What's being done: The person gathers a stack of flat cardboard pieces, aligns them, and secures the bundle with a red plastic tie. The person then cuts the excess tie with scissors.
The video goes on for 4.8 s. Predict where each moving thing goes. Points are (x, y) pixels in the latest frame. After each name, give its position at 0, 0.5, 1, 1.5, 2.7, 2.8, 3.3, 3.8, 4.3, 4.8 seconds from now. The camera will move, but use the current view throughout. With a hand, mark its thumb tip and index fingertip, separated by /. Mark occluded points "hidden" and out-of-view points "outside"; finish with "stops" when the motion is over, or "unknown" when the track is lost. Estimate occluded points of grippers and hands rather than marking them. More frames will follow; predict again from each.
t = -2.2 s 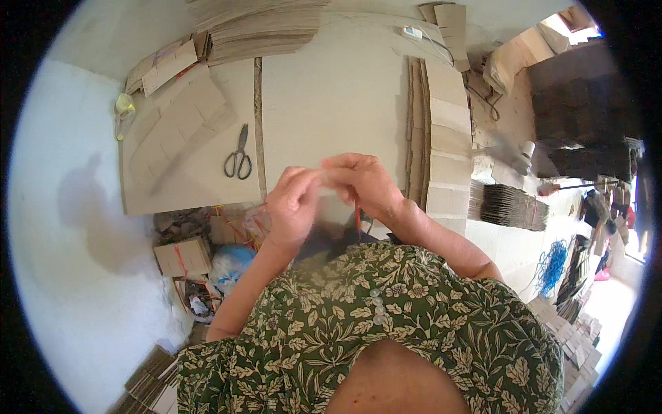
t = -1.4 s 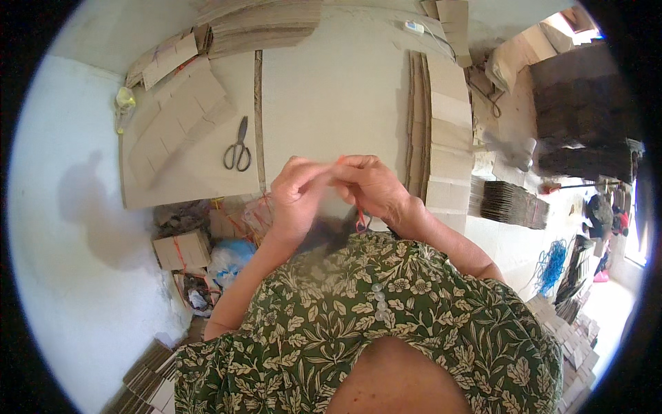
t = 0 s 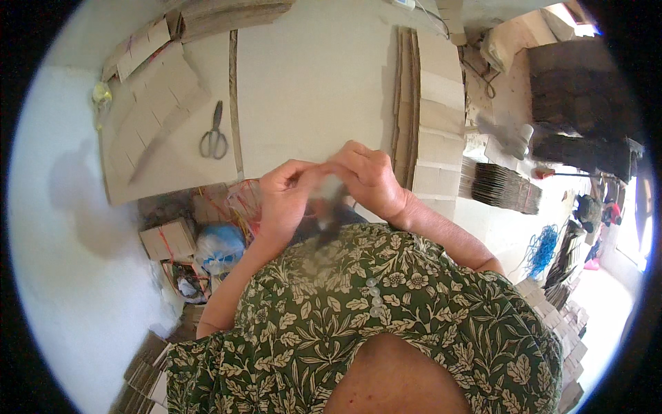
thin knotted red plastic tie: (319, 207) (339, 211) (302, 230) (309, 199) (334, 210) (338, 209) (342, 193) (308, 207) (277, 224) (275, 178)
wide red plastic tie: hidden hidden hidden hidden hidden hidden (280, 205) (275, 234) (293, 229) (282, 187)
left hand: (313, 167)/(321, 167) (321, 226)/(318, 226) (269, 260)/(272, 265) (275, 242)/(274, 247) (281, 186)/(278, 183) (281, 186)/(278, 183) (294, 213)/(294, 213) (289, 247)/(288, 244) (298, 253)/(297, 249) (239, 239)/(242, 233)
right hand: (334, 169)/(331, 165) (360, 201)/(365, 199) (326, 186)/(343, 197) (333, 136)/(332, 130) (353, 216)/(354, 218) (353, 216)/(356, 218) (333, 210)/(334, 216) (297, 221)/(298, 228) (274, 167)/(264, 177) (375, 37)/(346, 46)

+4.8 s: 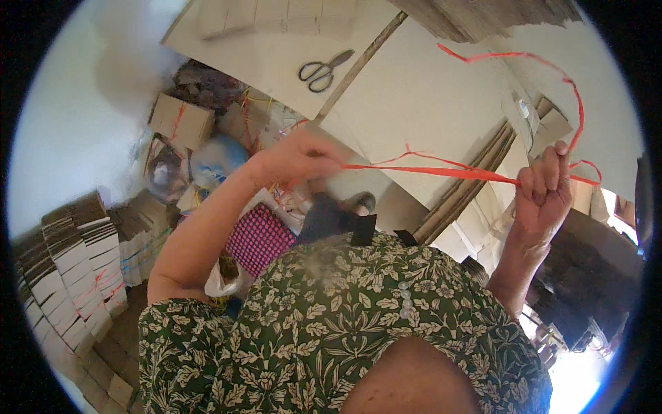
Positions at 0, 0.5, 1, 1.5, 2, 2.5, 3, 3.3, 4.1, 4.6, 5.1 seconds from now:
thin knotted red plastic tie: (424, 156) (470, 185) (501, 237) (529, 235) (529, 241) (527, 247) (526, 255) (536, 205) (524, 225) (517, 244) (515, 247)
wide red plastic tie: (455, 173) (445, 134) (479, 128) (471, 189) (490, 181) (483, 181) (470, 189) (466, 194) (475, 197) (483, 193) (494, 188)
left hand: (336, 175)/(339, 172) (243, 79)/(239, 83) (398, 126)/(401, 127) (461, 120)/(458, 126) (463, 183)/(461, 184) (435, 173)/(436, 178) (431, 186)/(432, 194) (436, 189)/(431, 200) (427, 193)/(420, 198) (415, 202)/(411, 200) (406, 206)/(401, 205)
right hand: (568, 156)/(561, 148) (579, 187)/(575, 179) (478, 183)/(464, 184) (455, 195)/(435, 190) (431, 193)/(441, 168) (483, 187)/(475, 190) (453, 203)/(456, 192) (484, 183)/(479, 188) (483, 192)/(482, 188) (477, 185)/(470, 177) (475, 185)/(464, 177)

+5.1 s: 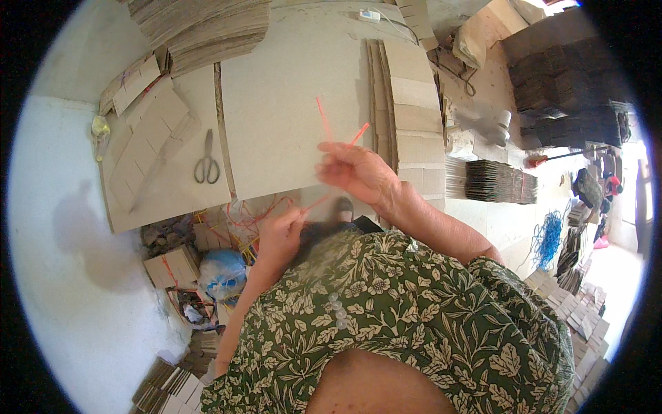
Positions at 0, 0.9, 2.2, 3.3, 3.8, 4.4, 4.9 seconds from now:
thin knotted red plastic tie: (323, 200) (335, 186) (260, 110) (292, 105) stops
wide red plastic tie: (329, 140) (302, 195) (256, 100) (290, 76) stops
thick stack of flat cardboard pieces: (409, 119) (409, 119) (409, 119) (426, 115) (398, 115) (397, 111) (404, 125)
left hand: (303, 215)/(302, 216) (268, 234)/(265, 234) (106, 151)/(102, 155) (213, 165)/(214, 154) (369, 166)/(359, 163) (360, 147)/(350, 143) (376, 160)/(382, 133)
right hand: (336, 143)/(322, 148) (352, 123)/(350, 137) (403, 84)/(400, 85) (417, 170)/(430, 166) (428, 170)/(437, 176) (401, 163)/(411, 171) (391, 162)/(400, 166)

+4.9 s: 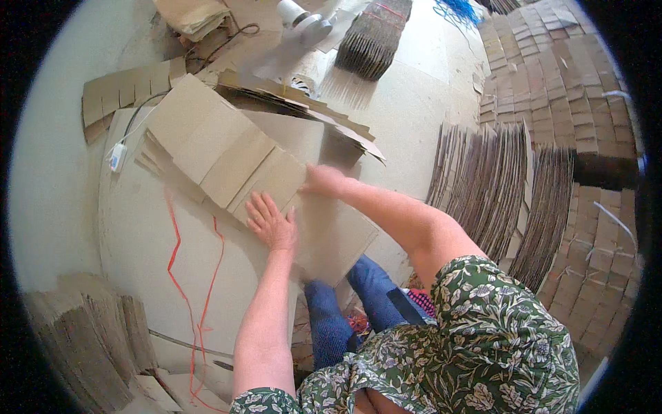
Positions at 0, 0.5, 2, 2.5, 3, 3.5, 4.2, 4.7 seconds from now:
small bunch of slotted cardboard sheets: (305, 109) (316, 113) (312, 125) (311, 127) (337, 154) (344, 171) (342, 163) (325, 157)
left hand: (291, 210)/(262, 194) (277, 218)/(248, 201) (323, 145)/(317, 145) (333, 154)/(318, 150) (362, 204)/(350, 203) (344, 220)/(337, 218) (365, 201)/(353, 209) (360, 204)/(357, 207)
right hand: (299, 191)/(309, 175) (356, 170)/(361, 160) (351, 138)/(356, 133) (365, 150)/(362, 148) (404, 203)/(402, 200) (413, 212)/(412, 209) (392, 246)/(392, 241) (351, 201)/(360, 182)

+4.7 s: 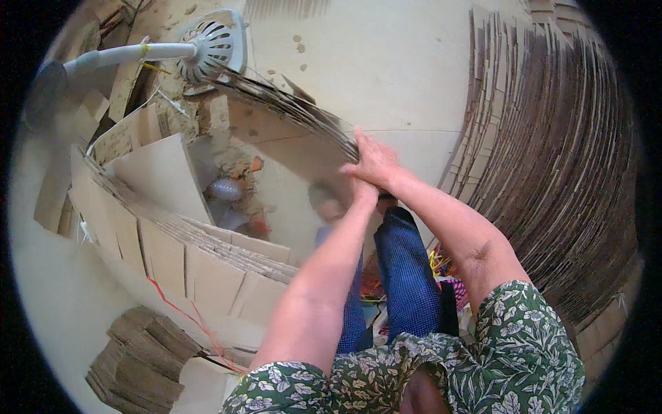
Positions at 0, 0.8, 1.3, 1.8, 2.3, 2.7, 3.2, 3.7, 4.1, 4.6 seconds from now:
thin knotted red plastic tie: (201, 316) (201, 316) (201, 316) (201, 316) (207, 320) (219, 309) (207, 311) (211, 307) stops
thick stack of flat cardboard pieces: (176, 264) (176, 264) (176, 264) (176, 264) (176, 264) (176, 264) (176, 264) (167, 270) (160, 294) (158, 328)
small bunch of slotted cardboard sheets: (295, 112) (394, 121) (191, 281) (169, 214) (191, 181) (185, 192) (187, 195) (183, 200) (175, 215) hidden
left hand: (369, 157)/(367, 159) (500, 341)/(443, 239) (319, 356)/(290, 323) (187, 240)/(183, 229) (208, 246)/(191, 245) (203, 260)/(201, 259) (196, 257)/(189, 255) (179, 240)/(188, 232) (164, 273)/(163, 260) (191, 298)/(188, 293)
right hand: (348, 168)/(361, 131) (510, 286)/(510, 267) (361, 338)/(344, 314) (215, 226)/(189, 186) (214, 190)/(217, 142) (205, 200)/(207, 156) (201, 203)/(202, 155) (195, 201)/(203, 149) (202, 202)/(217, 162) (188, 233)/(189, 212)

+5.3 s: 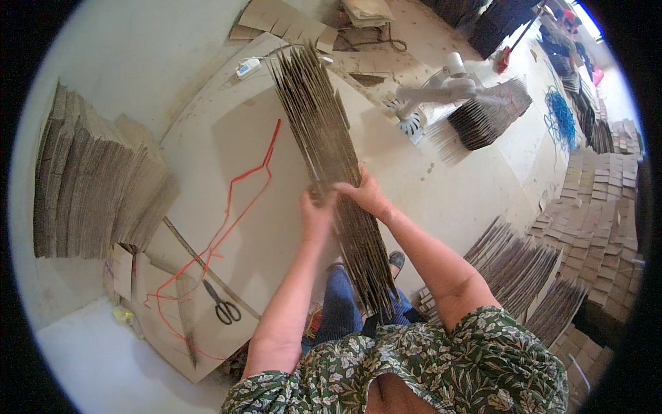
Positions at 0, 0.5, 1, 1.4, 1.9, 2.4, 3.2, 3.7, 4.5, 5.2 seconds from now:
thick stack of flat cardboard pieces: (334, 176) (333, 178) (338, 179) (336, 183) (340, 180) (339, 181) (337, 179) (334, 178) (347, 181) (344, 155)
left hand: (333, 194)/(314, 186) (318, 195)/(314, 199) (321, 188)/(320, 189) (306, 202)/(301, 203) (333, 213)/(324, 207) (337, 211)/(321, 200) (326, 183)/(307, 181) (319, 178)/(303, 172) (351, 199)/(331, 189) (319, 185)/(338, 182)
right hand: (336, 186)/(349, 166) (340, 184)/(354, 166) (339, 188)/(357, 165) (342, 185)/(356, 166) (341, 182)/(358, 166) (340, 183)/(355, 166) (342, 183)/(356, 166) (341, 181)/(355, 162) (348, 174)/(354, 165) (317, 193)/(334, 165)

